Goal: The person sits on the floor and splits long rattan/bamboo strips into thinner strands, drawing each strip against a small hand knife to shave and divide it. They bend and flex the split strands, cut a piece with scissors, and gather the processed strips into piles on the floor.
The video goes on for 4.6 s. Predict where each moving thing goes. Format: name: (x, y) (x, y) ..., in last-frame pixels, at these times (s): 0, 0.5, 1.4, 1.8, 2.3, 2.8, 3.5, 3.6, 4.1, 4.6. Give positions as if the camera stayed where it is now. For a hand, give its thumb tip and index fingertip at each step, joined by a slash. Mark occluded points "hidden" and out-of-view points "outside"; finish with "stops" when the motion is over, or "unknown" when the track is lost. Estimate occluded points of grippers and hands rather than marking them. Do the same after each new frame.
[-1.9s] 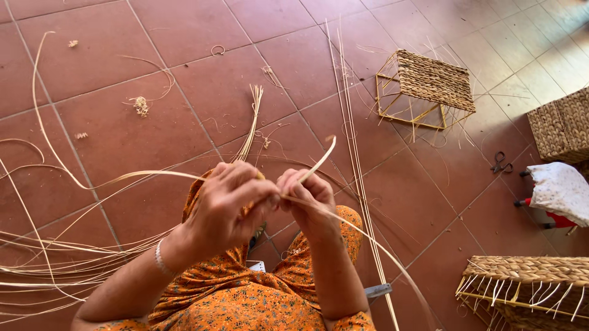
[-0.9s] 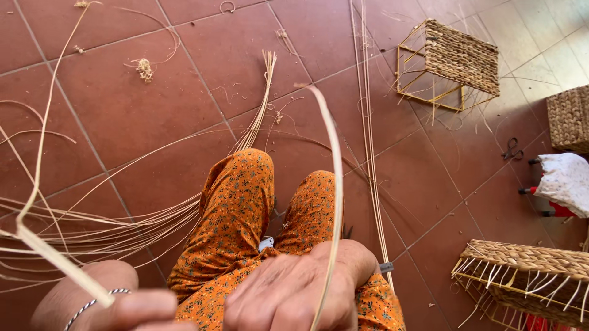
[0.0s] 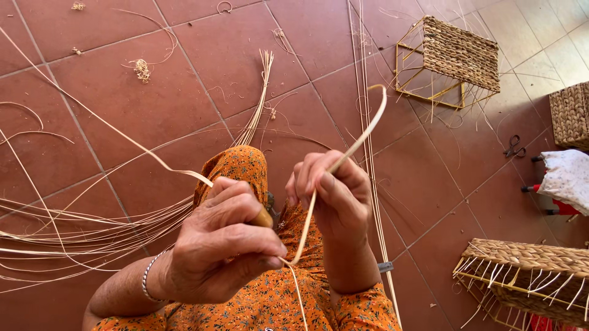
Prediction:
long split rattan strip: (293, 263) (296, 222) (285, 206) (303, 208) (296, 191) (279, 173) (264, 164) (262, 162) (258, 144) (323, 262)
left hand: (283, 267)/(277, 249) (284, 228)/(282, 214) (280, 212)/(279, 207) (268, 191)/(270, 186) (295, 199)/(293, 193) (278, 181)/(277, 177) (262, 172)/(264, 167) (260, 170)/(261, 166) (251, 148)/(253, 147) (288, 263)/(289, 254)
right hand: (328, 174)/(317, 188) (320, 139)/(314, 150) (355, 182)/(316, 174) (317, 204)/(306, 204) (307, 162)/(301, 167) (302, 143)/(298, 145) (294, 132)/(292, 135) (298, 131)/(295, 134) (298, 137)/(281, 134) (355, 248)/(333, 257)

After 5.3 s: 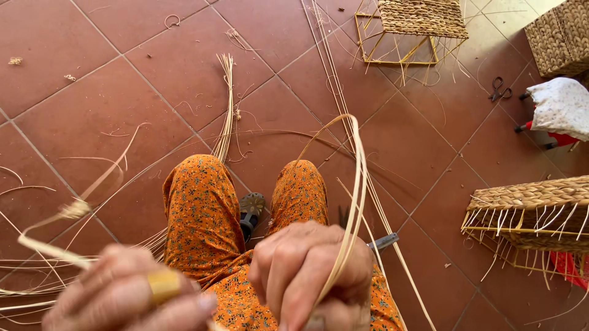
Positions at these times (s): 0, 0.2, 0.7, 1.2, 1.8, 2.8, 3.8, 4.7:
long split rattan strip: (333, 276) (269, 305) (253, 219) (246, 198) (242, 181) (232, 170) (218, 167) (226, 146)
left hand: (199, 307)/(193, 288) (217, 278)/(201, 260) (228, 221)/(223, 209) (238, 209)/(238, 200) (202, 180)/(195, 173) (222, 176)/(222, 172) (210, 172)/(212, 170) (220, 152)/(216, 149)
right hand: (301, 320)/(292, 321) (290, 222)/(283, 228) (284, 130)/(279, 135) (279, 117)/(273, 120) (256, 168)/(244, 173) (250, 132)/(246, 137) (248, 125)/(247, 130) (247, 138)/(236, 139)

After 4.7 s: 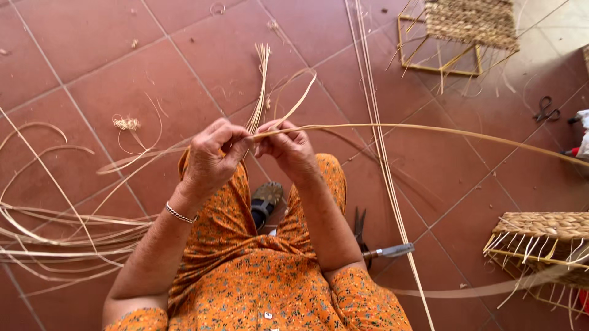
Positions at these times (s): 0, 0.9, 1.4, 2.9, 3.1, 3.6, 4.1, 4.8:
long split rattan strip: (255, 136) (322, 278) (253, 243) (251, 178) (256, 177) (257, 167) (259, 151) (250, 141)
left hand: (249, 141)/(245, 138) outside/(223, 311) (251, 250)/(240, 235) (243, 184)/(242, 181) (249, 181)/(245, 174) (246, 169)/(242, 163) (251, 157)/(241, 157) (241, 147)/(231, 152)
right hand: (275, 131)/(265, 130) (312, 313)/(294, 316) (303, 140)/(292, 151) (316, 116)/(290, 112) (284, 173)/(259, 159) (273, 144)/(267, 151) (296, 118)/(289, 124) (307, 109)/(303, 114)

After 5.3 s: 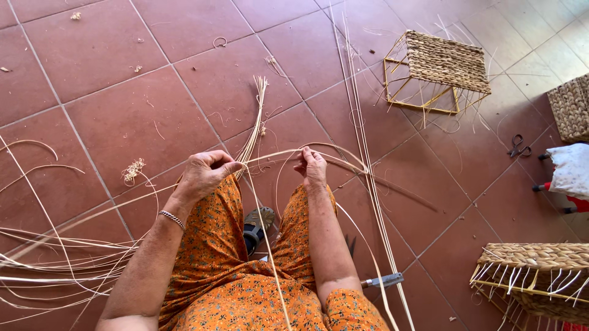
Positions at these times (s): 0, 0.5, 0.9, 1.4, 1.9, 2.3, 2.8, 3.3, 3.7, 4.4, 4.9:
long split rattan strip: (248, 163) (253, 154) (269, 164) (286, 179) (293, 190) (295, 188) (292, 196) (303, 190) (309, 187) (311, 196) (305, 192)
large black scissors: (351, 246) (351, 246) (351, 246) (351, 246) (351, 246) (351, 246) (402, 264) (375, 249) (387, 218) (353, 202) (338, 205)
wooden-handled knife: (375, 281) (375, 281) (375, 281) (375, 281) (379, 296) (374, 296) stops
left hand: (239, 165)/(236, 166) (244, 156)/(245, 156) (264, 165)/(262, 163) (277, 176)/(277, 175) (290, 185)/(287, 186) (291, 184)/(288, 184) (287, 193)/(287, 192) (299, 194)/(300, 179) (304, 189)/(297, 183) (306, 198)/(296, 190) (300, 193)/(290, 186)
right hand: (305, 138)/(300, 141) (269, 147)/(259, 147) (286, 154)/(278, 153) (316, 221)/(307, 216) (374, 283)/(385, 296) (347, 289)/(355, 286) (342, 287)/(359, 274) (339, 267)/(358, 267) (358, 276)/(344, 242) (348, 256)/(320, 219) (331, 241)/(312, 216)

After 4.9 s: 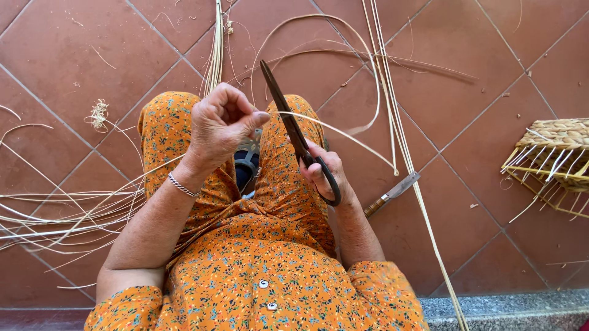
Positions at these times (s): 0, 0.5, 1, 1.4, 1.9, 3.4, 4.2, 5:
long split rattan strip: (272, 112) (217, 73) (188, 77) (187, 96) (188, 95) (159, 154) (201, 139) (182, 119)
large black scissors: (299, 138) (356, 185) (366, 184) stops
left hand: (266, 115)/(250, 108) (208, 77)/(209, 83) (176, 86)/(176, 91) (177, 104)/(176, 109) (180, 103)/(178, 108) (39, 191)/(43, 190) (192, 150)/(186, 135) (73, 168)/(78, 164)
right hand: (312, 170)/(295, 137) (346, 181)/(355, 171) (353, 182)/(384, 179) (340, 165)/(336, 169) (352, 133)/(342, 113) (292, 70)/(280, 62) (216, 125)/(212, 117) (289, 86)/(285, 76)

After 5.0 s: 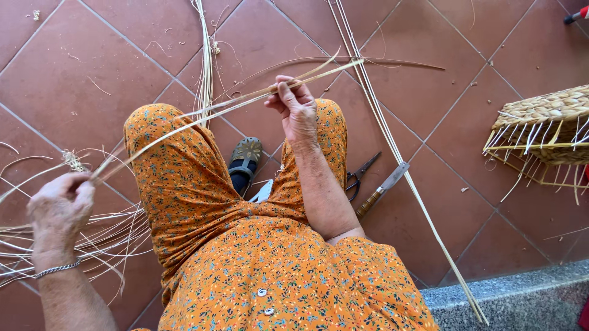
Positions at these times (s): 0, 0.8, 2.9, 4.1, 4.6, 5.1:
long split rattan strip: (189, 124) (227, 120) (124, 218) (116, 237) (103, 244) (110, 237)
left hand: (85, 183)/(89, 179) (218, 120)/(216, 120) (40, 272)/(42, 272) (40, 200)/(42, 214) (15, 226)/(14, 238) (13, 187)/(8, 193)
right hand: (285, 84)/(280, 75) (241, 111)/(235, 102) (140, 149)/(139, 148) (180, 159)/(176, 157) (170, 158)/(167, 156) (145, 175)/(143, 173)

